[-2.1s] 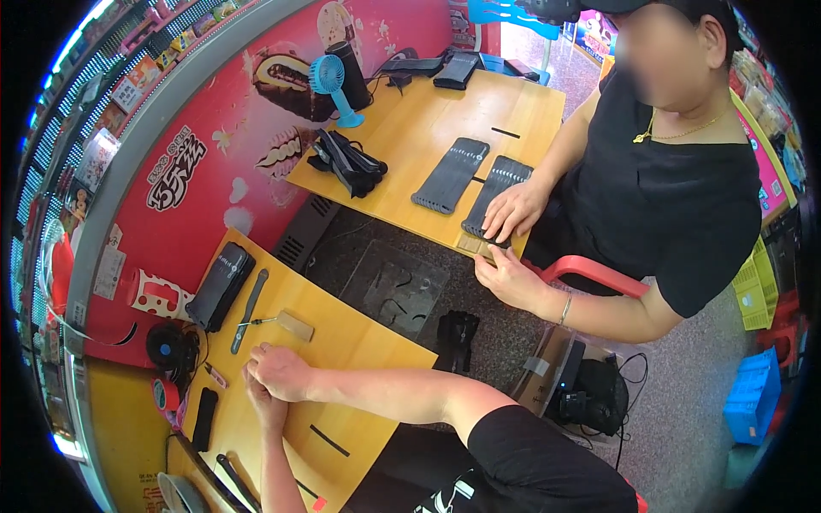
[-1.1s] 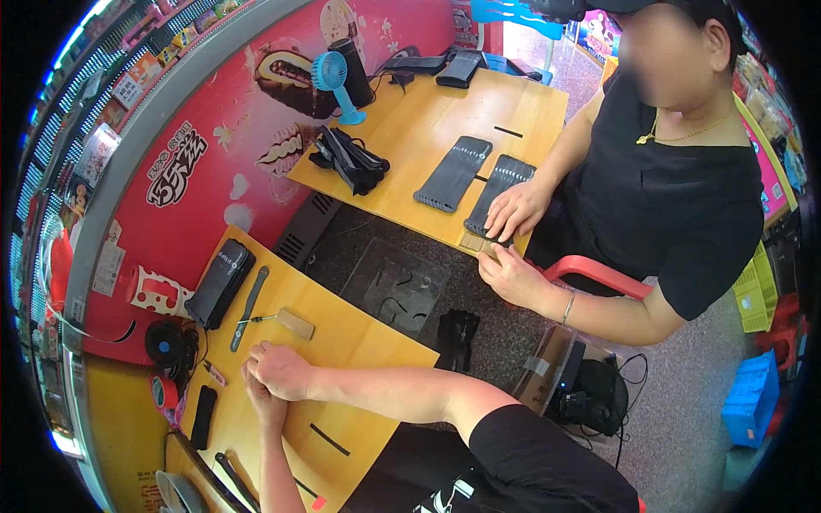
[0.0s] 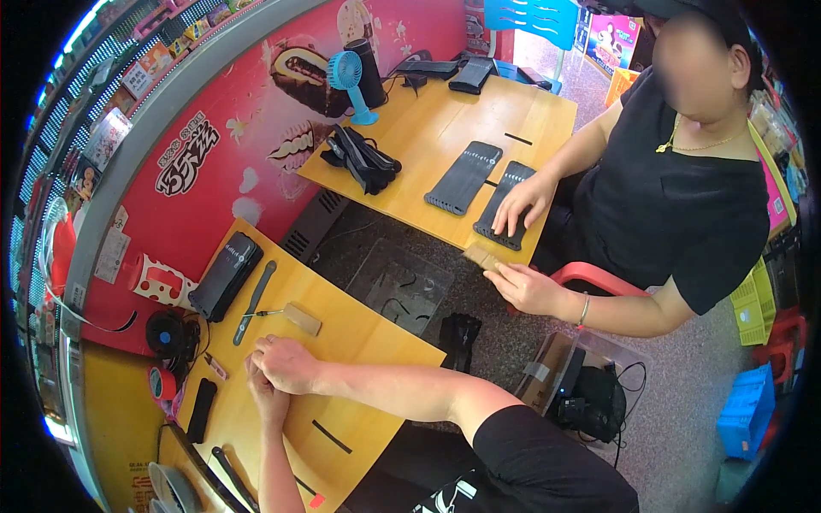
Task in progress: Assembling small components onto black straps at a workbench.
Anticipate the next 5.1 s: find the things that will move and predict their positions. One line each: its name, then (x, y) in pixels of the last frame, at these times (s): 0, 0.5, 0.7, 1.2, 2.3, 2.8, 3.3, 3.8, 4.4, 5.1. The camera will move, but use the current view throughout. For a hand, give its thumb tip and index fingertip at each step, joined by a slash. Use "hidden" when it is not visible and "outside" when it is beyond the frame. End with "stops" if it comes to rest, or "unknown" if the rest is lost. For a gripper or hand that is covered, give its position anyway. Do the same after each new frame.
stack of black straps with white logos: (508, 204) (508, 204) (508, 204) (508, 204) (361, 96) (189, 402) (236, 382) (250, 354) (235, 298) (228, 268)
left hand: (283, 365)/(276, 354) (284, 365)/(279, 358) (284, 364)/(280, 357) (290, 364)/(285, 356) (290, 360)/(283, 351) (231, 400)/(243, 375) (252, 405)/(250, 383) (230, 384)/(231, 362) (217, 323)/(218, 324) (208, 293)/(209, 303)
right hand: (266, 372)/(267, 366) (267, 370)/(269, 364) (263, 361)/(265, 358) (299, 244)/(299, 240) (390, 71)/(372, 57) (256, 434)/(231, 430) (264, 283)/(272, 306) (292, 300)/(280, 274) (266, 243)/(263, 231) (254, 226)/(254, 209)

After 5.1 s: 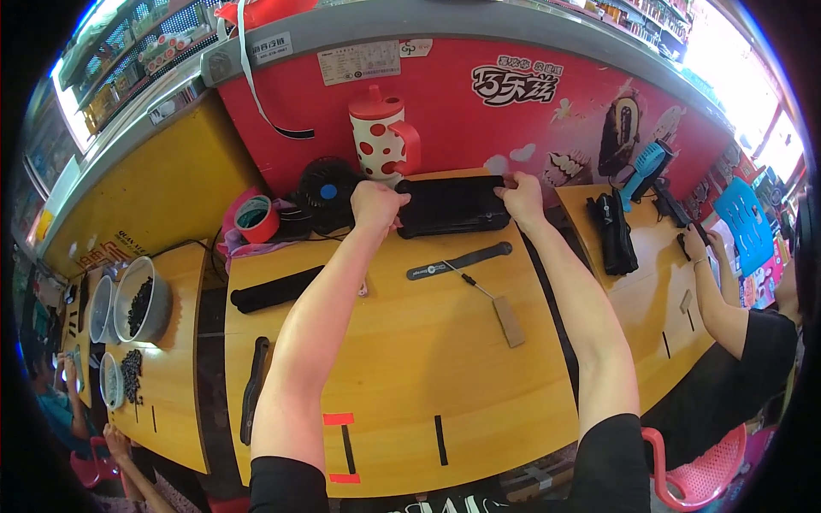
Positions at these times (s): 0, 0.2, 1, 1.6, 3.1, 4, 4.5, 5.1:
black strap with rounded end: (253, 389) (253, 389) (238, 412) (231, 424) (321, 511) outside outside outside
thin metal tool with black grip: (468, 278) (468, 278) (468, 278) (468, 278) (471, 266) outside outside (452, 480)
left hand: (406, 198)/(398, 206) (405, 194)/(395, 202) (360, 214)/(353, 228) (266, 388)/(246, 374) (341, 482)/(361, 471) (349, 501)/(370, 496) outside outside
right hand: (494, 190)/(503, 176) (492, 190)/(502, 176) (524, 198)/(526, 195) (527, 362)/(528, 352) (481, 271)/(477, 261) outside outside/(419, 507) (442, 485)/(442, 484)

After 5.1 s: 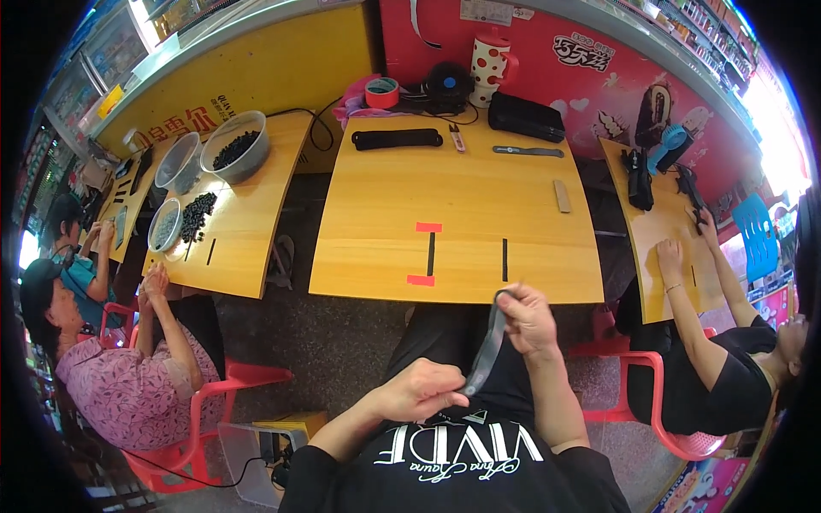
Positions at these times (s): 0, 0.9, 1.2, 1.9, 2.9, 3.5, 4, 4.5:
black strap with rounded end: (489, 345) (472, 343) (440, 357) (444, 359) (458, 352) (445, 361) stops
thin metal tool with black grip: (513, 290) (499, 292) (494, 293) (476, 330) (513, 325) (478, 335) (474, 340) (472, 341)
left hand: (466, 398)/(446, 392) (456, 370)/(463, 344) (456, 320)/(471, 320) (456, 317)/(476, 319) (480, 342)/(476, 347) (454, 325)/(474, 329) (452, 329)/(473, 331) (455, 334)/(469, 345)
right hand: (505, 293)/(504, 294) (496, 318)/(501, 315) (486, 310)/(486, 303) (481, 339)/(479, 332) (543, 303)/(541, 289) (486, 342)/(486, 334) (485, 350)/(480, 339) (481, 359)/(483, 335)

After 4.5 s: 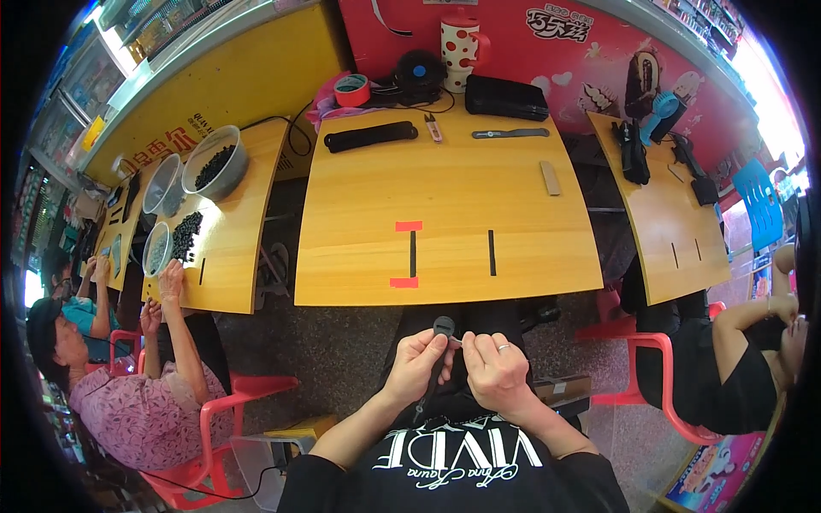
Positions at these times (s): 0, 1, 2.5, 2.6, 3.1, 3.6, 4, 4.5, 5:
black strap with rounded end: (434, 367) (445, 349) (444, 343) (444, 343) (452, 345) (452, 344) (448, 343) (436, 366) (441, 366)
left hand: (443, 336)/(458, 346) (451, 348)/(451, 360) (446, 340)/(445, 333) (447, 342)/(448, 336) (448, 343)/(452, 332) (452, 346)/(456, 331) (444, 344)/(447, 330) (449, 338)/(466, 344) (439, 336)/(456, 334)
right hand: (472, 359)/(471, 335) (475, 351)/(472, 338) (459, 338)/(468, 342) (459, 337)/(469, 339) (458, 341)/(474, 341) (455, 345)/(479, 341) (456, 344)/(475, 344) (459, 348)/(474, 346) (457, 356)/(471, 361)

